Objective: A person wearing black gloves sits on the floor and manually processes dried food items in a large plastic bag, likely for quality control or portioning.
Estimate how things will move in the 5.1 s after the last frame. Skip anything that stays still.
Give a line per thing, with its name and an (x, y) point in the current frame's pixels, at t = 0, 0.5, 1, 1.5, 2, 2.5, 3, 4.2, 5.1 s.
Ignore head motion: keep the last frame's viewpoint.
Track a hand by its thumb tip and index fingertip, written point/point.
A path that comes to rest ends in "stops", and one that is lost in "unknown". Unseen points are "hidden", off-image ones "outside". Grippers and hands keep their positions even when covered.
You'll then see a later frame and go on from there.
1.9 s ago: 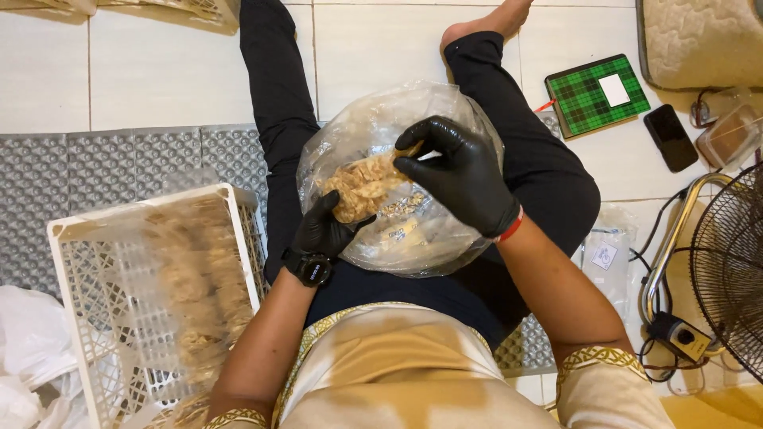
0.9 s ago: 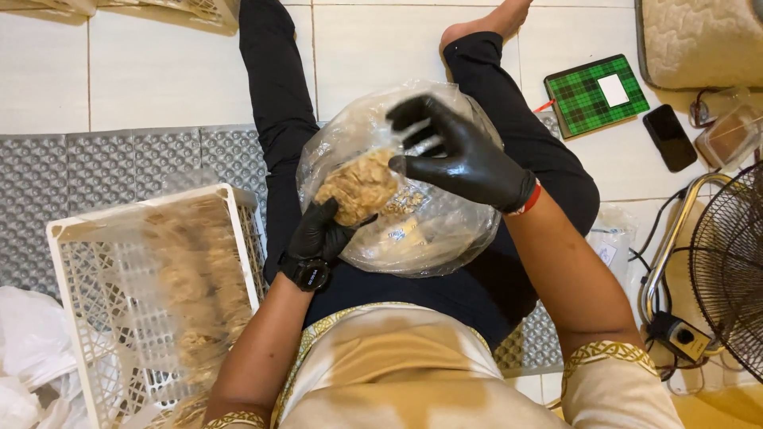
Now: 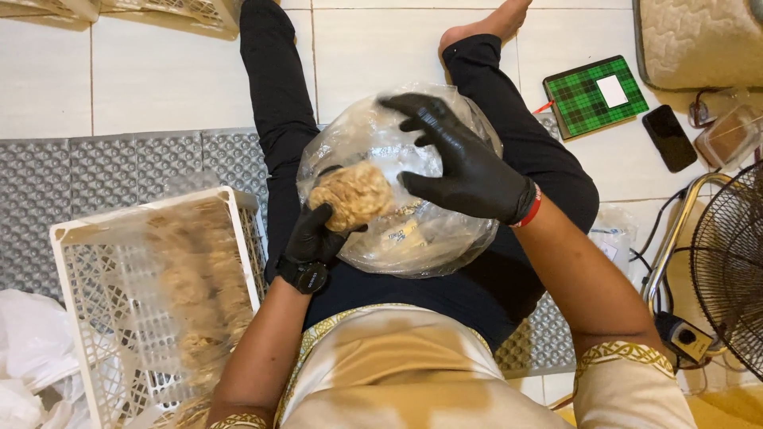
small clear plastic bag of dried food: (355, 194) (363, 205) (388, 241) (389, 214) (384, 219) (392, 228) (385, 221) (402, 212) (416, 206)
left hand: (332, 202)/(334, 173) (336, 208)/(349, 187) (346, 263)/(381, 209) (374, 249)/(379, 196) (370, 258)/(380, 208) (378, 265)/(391, 224) (372, 261)/(381, 214) (354, 182)/(371, 203) (420, 211)/(430, 179)
right hand: (399, 178)/(386, 103) (392, 190)/(386, 154) (405, 178)/(400, 175) (428, 198)/(430, 187) (432, 164)/(417, 144) (419, 175)/(406, 157) (417, 212)/(428, 181) (423, 219)/(435, 204) (423, 226)/(423, 210)

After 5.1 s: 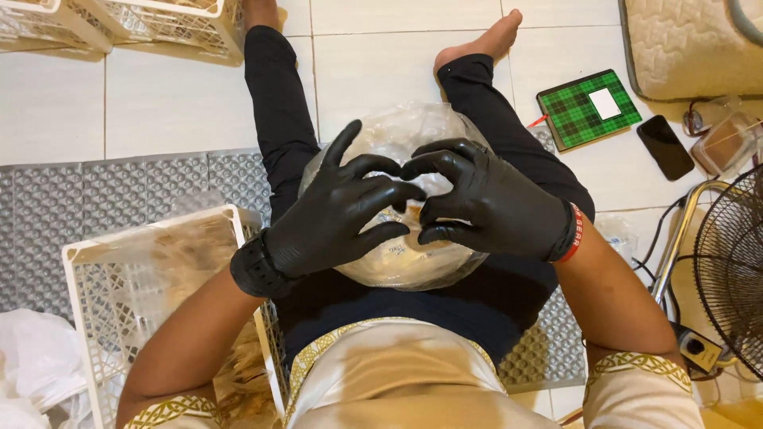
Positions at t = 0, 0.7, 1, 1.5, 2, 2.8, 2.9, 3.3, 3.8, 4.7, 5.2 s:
small clear plastic bag of dried food: (409, 219) (389, 217) (401, 241) (377, 238) (390, 244) (388, 245) (387, 245) (392, 260) (390, 267) (377, 241) (387, 258)
left hand: (413, 224)/(421, 193) (379, 199)/(363, 154) (392, 279)/(428, 232) (395, 272)/(390, 221) (404, 275)/(397, 230) (405, 280)/(397, 231) (403, 279)/(397, 229) (405, 293)/(397, 253) (398, 301)/(405, 257) (395, 267)/(386, 228) (402, 278)/(397, 241)
right hand: (416, 238)/(416, 223) (431, 237)/(427, 227) (412, 237)/(410, 234) (406, 243)/(382, 173) (409, 182)/(403, 181) (386, 203)/(400, 198) (387, 183)/(393, 183) (411, 213)/(384, 198) (387, 218)/(379, 217) (397, 196)/(385, 196) (360, 231)/(383, 175)

